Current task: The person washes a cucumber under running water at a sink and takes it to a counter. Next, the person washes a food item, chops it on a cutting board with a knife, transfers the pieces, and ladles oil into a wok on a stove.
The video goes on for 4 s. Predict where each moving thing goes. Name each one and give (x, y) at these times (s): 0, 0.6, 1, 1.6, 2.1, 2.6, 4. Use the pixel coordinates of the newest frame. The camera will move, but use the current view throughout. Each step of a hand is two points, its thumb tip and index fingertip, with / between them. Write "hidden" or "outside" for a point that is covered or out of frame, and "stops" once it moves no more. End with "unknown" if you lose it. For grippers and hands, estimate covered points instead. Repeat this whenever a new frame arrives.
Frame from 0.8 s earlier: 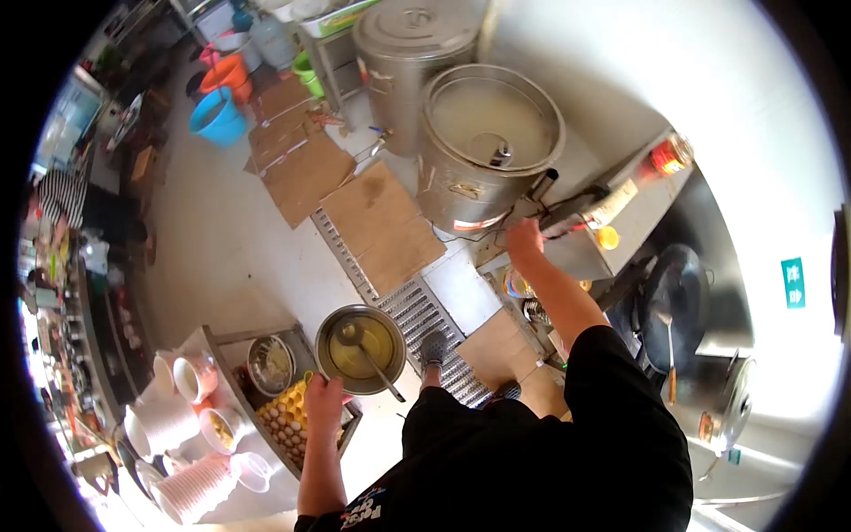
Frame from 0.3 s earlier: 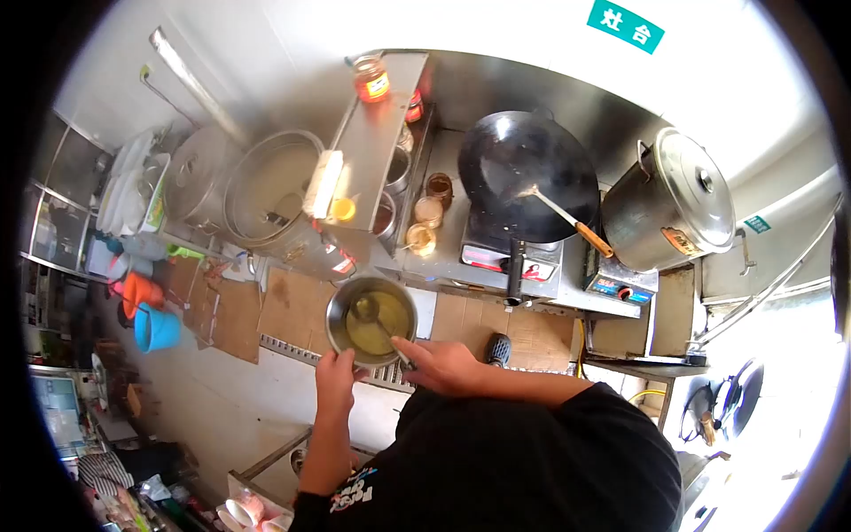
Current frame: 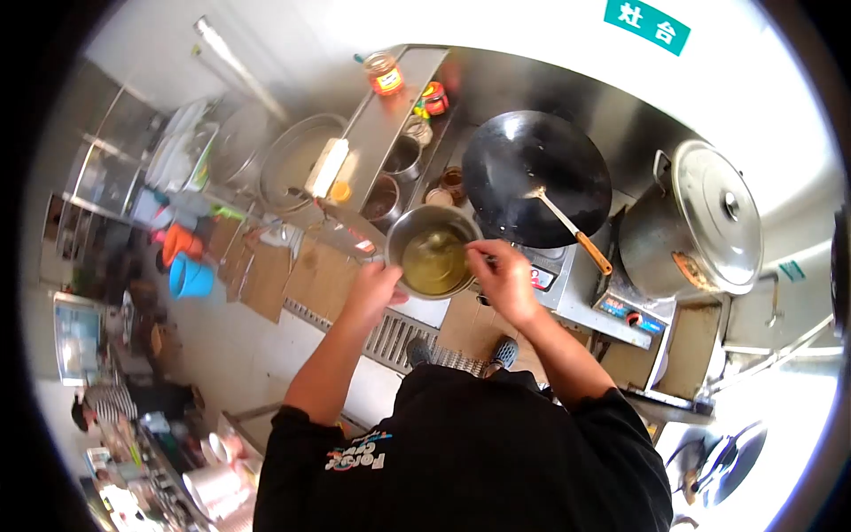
small steel oil pot: (433, 250) (481, 219) (447, 221) (468, 214) (457, 217) (446, 203) (419, 31)
small steel ladle: (460, 249) (546, 202) (545, 196) (489, 226) (557, 217) (572, 181) (437, 21)
left hand: (397, 261)/(404, 264) (447, 224)/(450, 231) (417, 230)/(419, 237) (436, 221)/(437, 230) (425, 226)/(427, 236) (412, 211)/(415, 220) (440, 42)/(444, 48)
right hand: (471, 252)/(474, 244) (591, 211)/(582, 210) (564, 202)/(562, 200) (517, 241)/(515, 230) (584, 219)/(579, 218) (591, 193)/(588, 189) (651, 346)/(653, 337)

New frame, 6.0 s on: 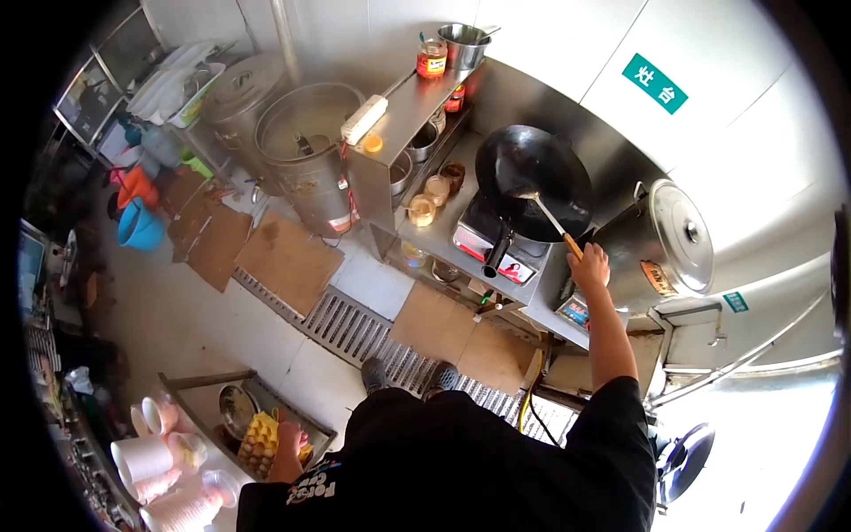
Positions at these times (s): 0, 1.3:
left hand: (301, 419)/(301, 421) (324, 464)/(324, 467)
right hand: (572, 253)/(586, 245) (566, 411)/(577, 410)

